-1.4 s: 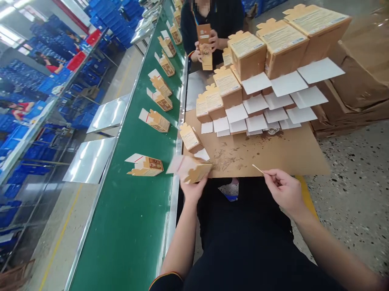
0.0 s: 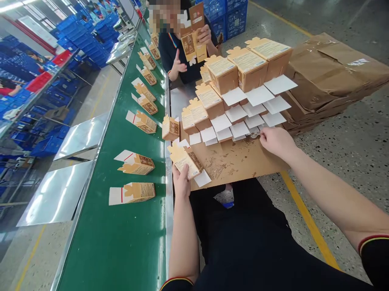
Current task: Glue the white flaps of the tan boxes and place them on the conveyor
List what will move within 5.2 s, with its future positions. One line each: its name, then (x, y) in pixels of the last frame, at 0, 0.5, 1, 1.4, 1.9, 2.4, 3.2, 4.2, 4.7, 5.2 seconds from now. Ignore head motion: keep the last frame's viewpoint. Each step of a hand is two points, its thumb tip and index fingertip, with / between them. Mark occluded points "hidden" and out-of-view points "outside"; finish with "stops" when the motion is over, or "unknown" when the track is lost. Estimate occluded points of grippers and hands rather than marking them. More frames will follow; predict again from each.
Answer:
thin wooden glue stick: (258, 134) (215, 173) (212, 178) (225, 183) (232, 172) (241, 166) (263, 135) (209, 171) (224, 178) (234, 180)
tan box with white flaps: (186, 160) (187, 161) (190, 164) (194, 165) (130, 215) (137, 162) stops
tan box with white flaps: (171, 129) (171, 129) (171, 129) (171, 129) (171, 129) (171, 129) (187, 161) (185, 164) (191, 166) (148, 192)
left hand: (186, 162)/(180, 154) (196, 165)/(183, 158) (204, 171)/(189, 163) (207, 172)/(191, 164) (143, 213)/(113, 229) (193, 151)/(189, 147) (187, 162)/(186, 159) (194, 168)/(180, 160) (203, 172)/(189, 165) (167, 184)/(148, 188)
right hand: (263, 137)/(261, 139) (222, 175)/(219, 179) (219, 182)/(217, 187) (232, 186)/(229, 190) (237, 174)/(238, 179) (247, 170)/(245, 174) (266, 140)/(264, 141) (214, 175)/(213, 180) (230, 181)/(228, 187) (236, 182)/(237, 186)

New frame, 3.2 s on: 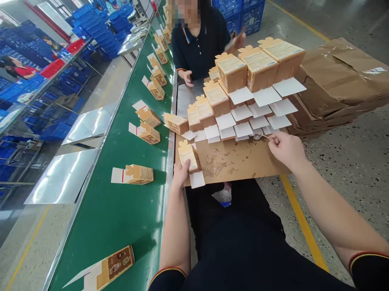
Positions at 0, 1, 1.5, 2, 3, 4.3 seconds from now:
thin wooden glue stick: (267, 137) (209, 169) (224, 177) (233, 179) (250, 171) (257, 138)
tan box with white flaps: (189, 157) (186, 159) (192, 160) (147, 184) (150, 121) (150, 121)
tan box with white flaps: (176, 124) (176, 124) (176, 124) (176, 124) (176, 124) (190, 158)
left hand: (189, 158)/(188, 155) (195, 164)/(182, 155) (204, 169)/(190, 161) (168, 178)/(149, 180) (200, 162)/(201, 159) (202, 165)/(188, 156)
right hand: (270, 142)/(268, 143) (214, 173)/(212, 178) (229, 180)/(227, 185) (236, 181)/(236, 185) (253, 174)/(253, 177) (254, 144)/(255, 148)

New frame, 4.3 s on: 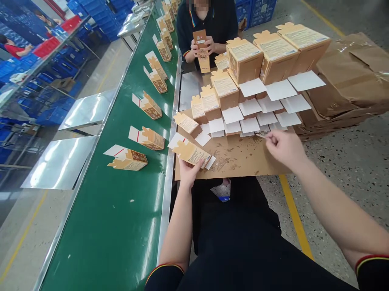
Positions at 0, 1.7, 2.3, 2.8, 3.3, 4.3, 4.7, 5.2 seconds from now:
thin wooden glue stick: (261, 136) (233, 172) (248, 168) (268, 154) (265, 136) (218, 175) (236, 183) (234, 178)
tan box with white flaps: (191, 152) (160, 94) stops
tan box with white flaps: hidden (189, 107) (189, 107) (189, 107) (192, 119) (200, 156) (209, 160) (147, 156)
left hand: (203, 160)/(189, 149) (153, 186)/(123, 191) (187, 126)/(183, 134) (179, 159)/(178, 157) unknown
right hand: (257, 141)/(259, 146) (236, 175)/(236, 179) (253, 171)/(250, 174) (272, 157)/(269, 160) (265, 131)/(270, 137) (224, 179)/(224, 186) (242, 187)/(238, 191) (241, 182)/(237, 185)

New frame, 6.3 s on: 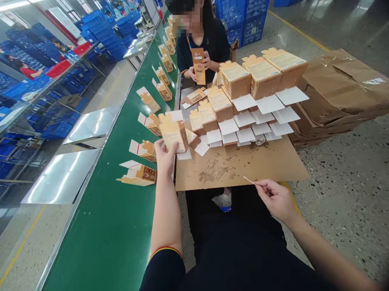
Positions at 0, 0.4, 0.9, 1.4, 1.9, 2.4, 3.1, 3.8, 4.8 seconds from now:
thin wooden glue stick: (250, 180) (223, 173) (224, 179) (239, 184) (236, 182) (243, 178) (229, 177) (218, 188) (243, 182)
tan box with white flaps: (191, 137) (191, 137) (191, 137) (191, 137) (191, 137) (191, 137) (188, 160) (197, 167) (153, 184)
tan box with white flaps: (173, 132) (196, 164) (202, 164) (209, 164) (134, 197) (159, 114) stops
left hand: (179, 142)/(170, 138) (203, 165)/(195, 158) (212, 166)/(196, 161) (220, 170)/(201, 164) (148, 192)/(124, 200) (190, 148)/(178, 138) (192, 163)/(185, 156) (204, 173)/(192, 166) unknown
right hand: (255, 185)/(252, 189) (228, 177)/(225, 180) (230, 183)/(228, 188) (243, 188)/(242, 193) (239, 185)/(240, 189) (247, 181)/(247, 186) (235, 181)/(233, 185) (224, 191)/(223, 196) (248, 187)/(246, 190)

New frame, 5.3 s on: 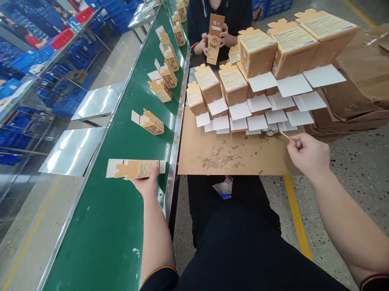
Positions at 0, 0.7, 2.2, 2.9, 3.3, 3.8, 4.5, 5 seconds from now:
thin wooden glue stick: (286, 136) (230, 157) (242, 173) (247, 171) (254, 176) (270, 171) (276, 132) (221, 162)
tan box with white flaps: (137, 169) (198, 146) (155, 159) (149, 151) stops
tan box with white flaps: hidden hidden (185, 111) (185, 111) (185, 111) (177, 127) (184, 149) (196, 147)
left hand: (162, 164)/(137, 163) (211, 152)/(198, 146) (173, 159)/(147, 155) (153, 163)/(128, 162) (175, 117)/(172, 119) (183, 142)/(168, 133) (181, 151)/(178, 145) (200, 150)/(193, 144)
right hand: (285, 142)/(287, 145) (238, 159)/(235, 161) (246, 177)/(244, 181) (251, 175)/(250, 178) (263, 180)/(259, 182) (277, 172)/(275, 178) (274, 130)/(281, 138) (225, 164)/(222, 169)

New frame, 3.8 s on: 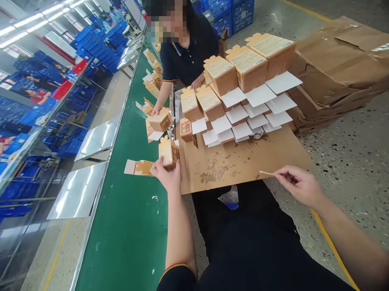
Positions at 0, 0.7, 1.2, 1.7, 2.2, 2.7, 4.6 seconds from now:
thin wooden glue stick: (267, 173) (263, 134) (220, 173) (224, 177) (233, 184) (243, 173) (264, 133)
tan box with white flaps: (168, 151) (179, 170) (189, 167) (198, 170) (201, 170) (143, 189) (142, 159)
tan box with white flaps: (186, 129) (186, 129) (186, 129) (186, 129) (186, 129) (186, 129) (196, 171)
left hand: (179, 161)/(164, 156) (179, 171)/(176, 165) (196, 167)/(189, 161) (210, 172)/(191, 168) (212, 175)/(195, 171) (155, 188)/(133, 197) (201, 173)/(199, 168)
right hand: (273, 174)/(274, 179) (261, 132)/(269, 139) (224, 174)/(223, 180) (230, 179)/(226, 184) (241, 184)/(240, 191) (250, 175)/(250, 180) (269, 135)/(267, 139)

